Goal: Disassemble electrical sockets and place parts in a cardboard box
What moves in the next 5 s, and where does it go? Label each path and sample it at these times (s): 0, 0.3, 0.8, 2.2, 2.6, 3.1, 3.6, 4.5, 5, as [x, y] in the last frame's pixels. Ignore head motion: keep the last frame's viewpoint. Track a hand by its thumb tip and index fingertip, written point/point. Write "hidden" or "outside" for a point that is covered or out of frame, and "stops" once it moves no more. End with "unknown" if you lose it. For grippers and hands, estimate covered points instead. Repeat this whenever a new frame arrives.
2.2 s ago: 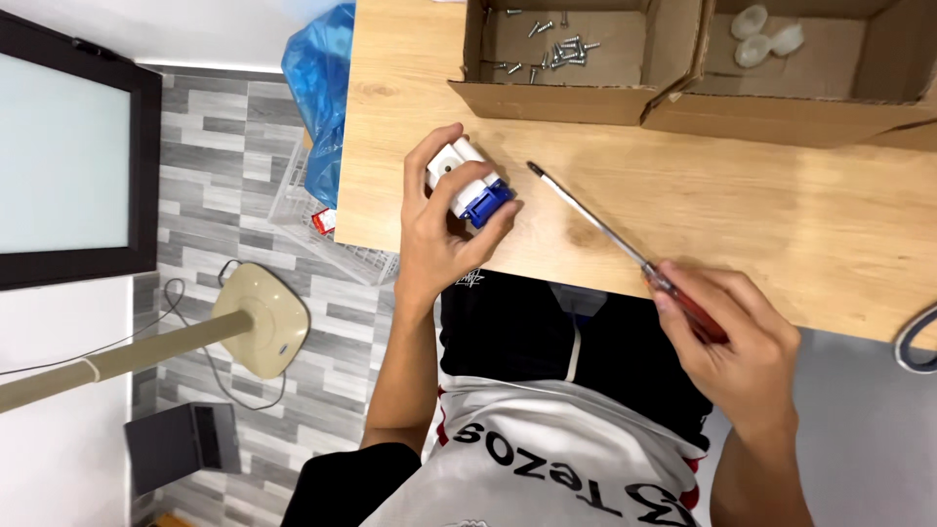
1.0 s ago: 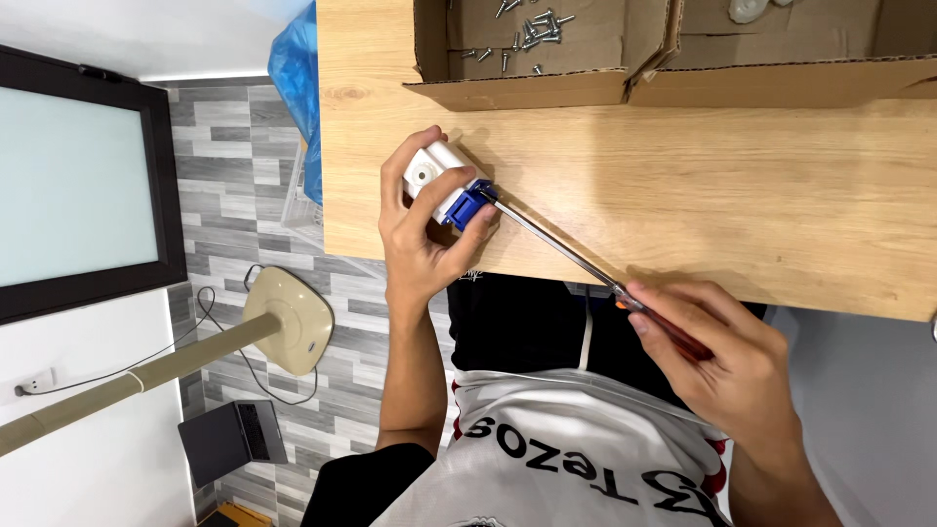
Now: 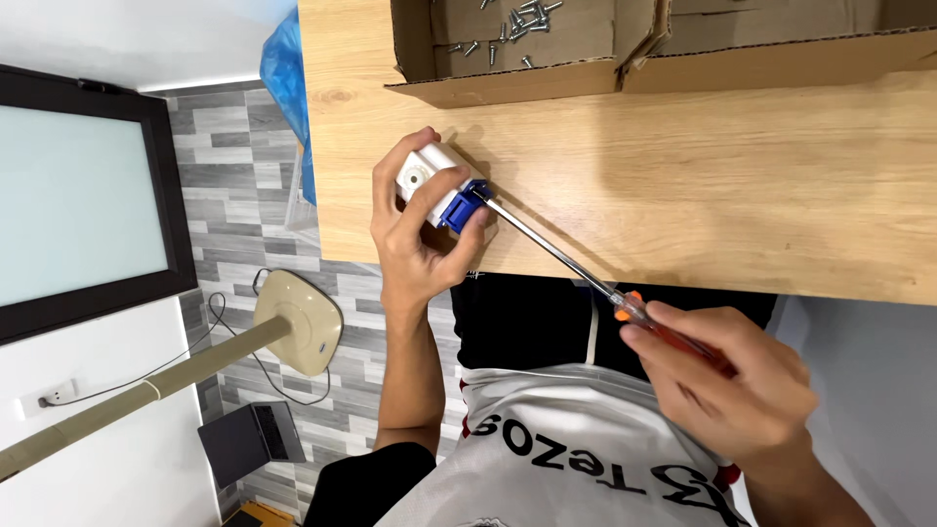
orange-handled screwdriver: [608, 291] [611, 289] [622, 290] [623, 287] [631, 291] [625, 290] [629, 285] [627, 291] [641, 290]
right hand: [646, 312]/[624, 327] [693, 336]/[672, 283] [651, 309]/[649, 302] [684, 333]/[674, 286] [669, 316]/[667, 318] [677, 325]/[676, 295] [656, 343]/[696, 296] [690, 343]/[690, 293] [668, 329]/[691, 324]

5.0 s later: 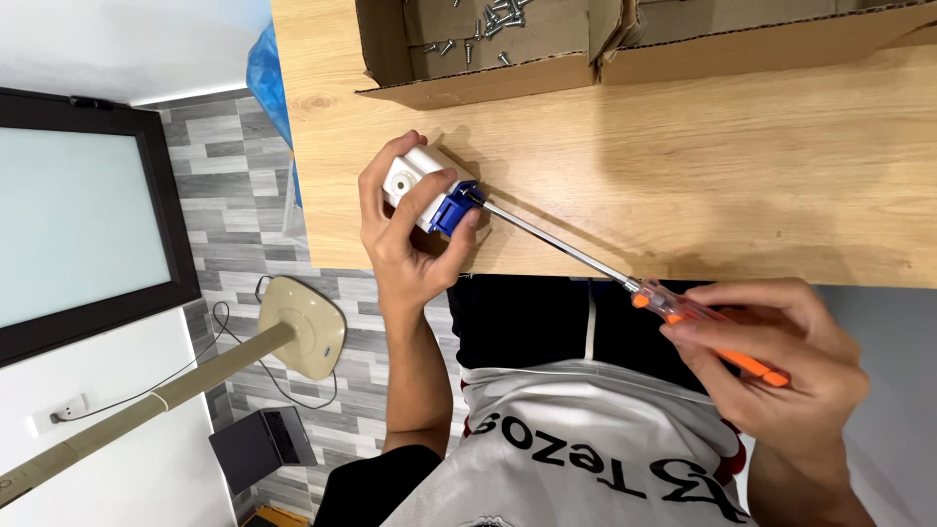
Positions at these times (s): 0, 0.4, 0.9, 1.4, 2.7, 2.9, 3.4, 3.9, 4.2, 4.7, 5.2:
white and blue electrical socket: [433, 190] [433, 190] [432, 191] [432, 193] [431, 193] [427, 194] [423, 198] [423, 198] [423, 198] [423, 198] [419, 211]
orange-handled screwdriver: [632, 285] [631, 276] [638, 281] [638, 281] [645, 274] [649, 274] [657, 293] [677, 289] [674, 291] [668, 289] [590, 305]
left hand: [472, 206]/[454, 177] [472, 206]/[453, 177] [472, 207]/[454, 178] [471, 207]/[453, 178] [469, 210]/[450, 179] [464, 210]/[444, 176] [539, 247]/[501, 207] [510, 210]/[483, 201] [399, 99]/[416, 80] [378, 193]/[383, 159] [424, 243]/[430, 191]
right hand: [662, 324]/[685, 318] [708, 311]/[692, 278] [674, 325]/[707, 302] [687, 326]/[702, 297] [699, 314]/[702, 285] [711, 312]/[709, 288] [725, 331]/[719, 305] [756, 332]/[746, 306] [753, 333]/[742, 305] [720, 350]/[726, 311] [642, 352]/[641, 320]

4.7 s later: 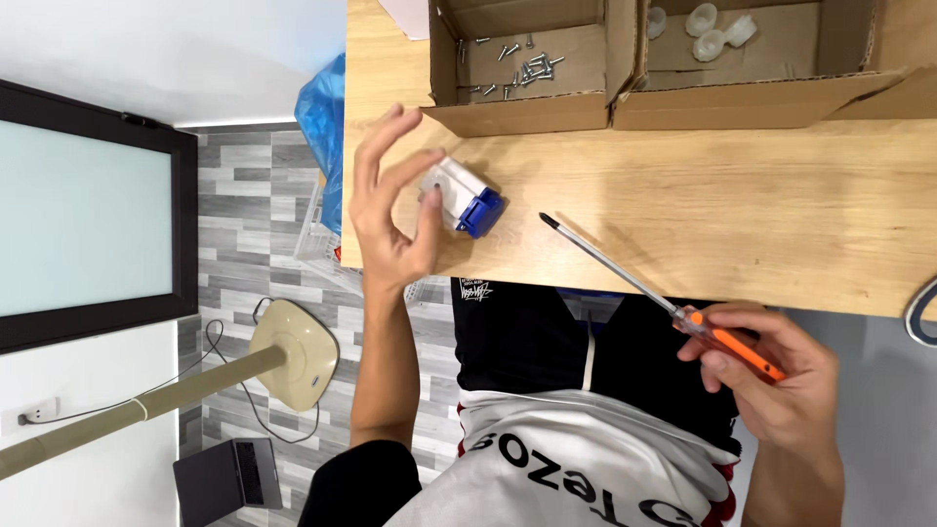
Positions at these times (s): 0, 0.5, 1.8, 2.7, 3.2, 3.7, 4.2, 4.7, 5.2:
white and blue electrical socket: [463, 196] [457, 206] [453, 215] [455, 220] stops
orange-handled screwdriver: [663, 303] [595, 310] [614, 301] [638, 307] [634, 304] [651, 304] [648, 305] [640, 295] [660, 297]
left hand: [430, 181]/[440, 153] [458, 233]/[468, 191] [463, 235]/[462, 197] [492, 244]/[463, 203] stops
right hand: [709, 359]/[714, 324] [640, 355]/[640, 324] [653, 349]/[651, 308] [717, 331]/[681, 310] [681, 352]/[687, 307] [700, 345]/[707, 309] [709, 328]/[699, 306] [681, 338]/[704, 300] [703, 334]/[721, 302]

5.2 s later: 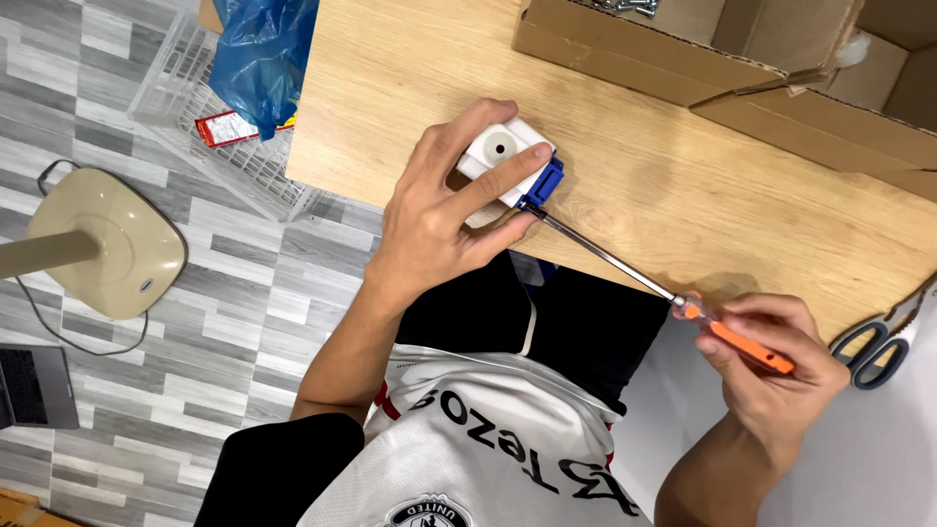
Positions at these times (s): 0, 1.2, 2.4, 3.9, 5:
right hand: [699, 339]/[726, 314] [761, 335]/[727, 297] [716, 359]/[765, 324] [729, 338]/[717, 311] [719, 344]/[724, 320]

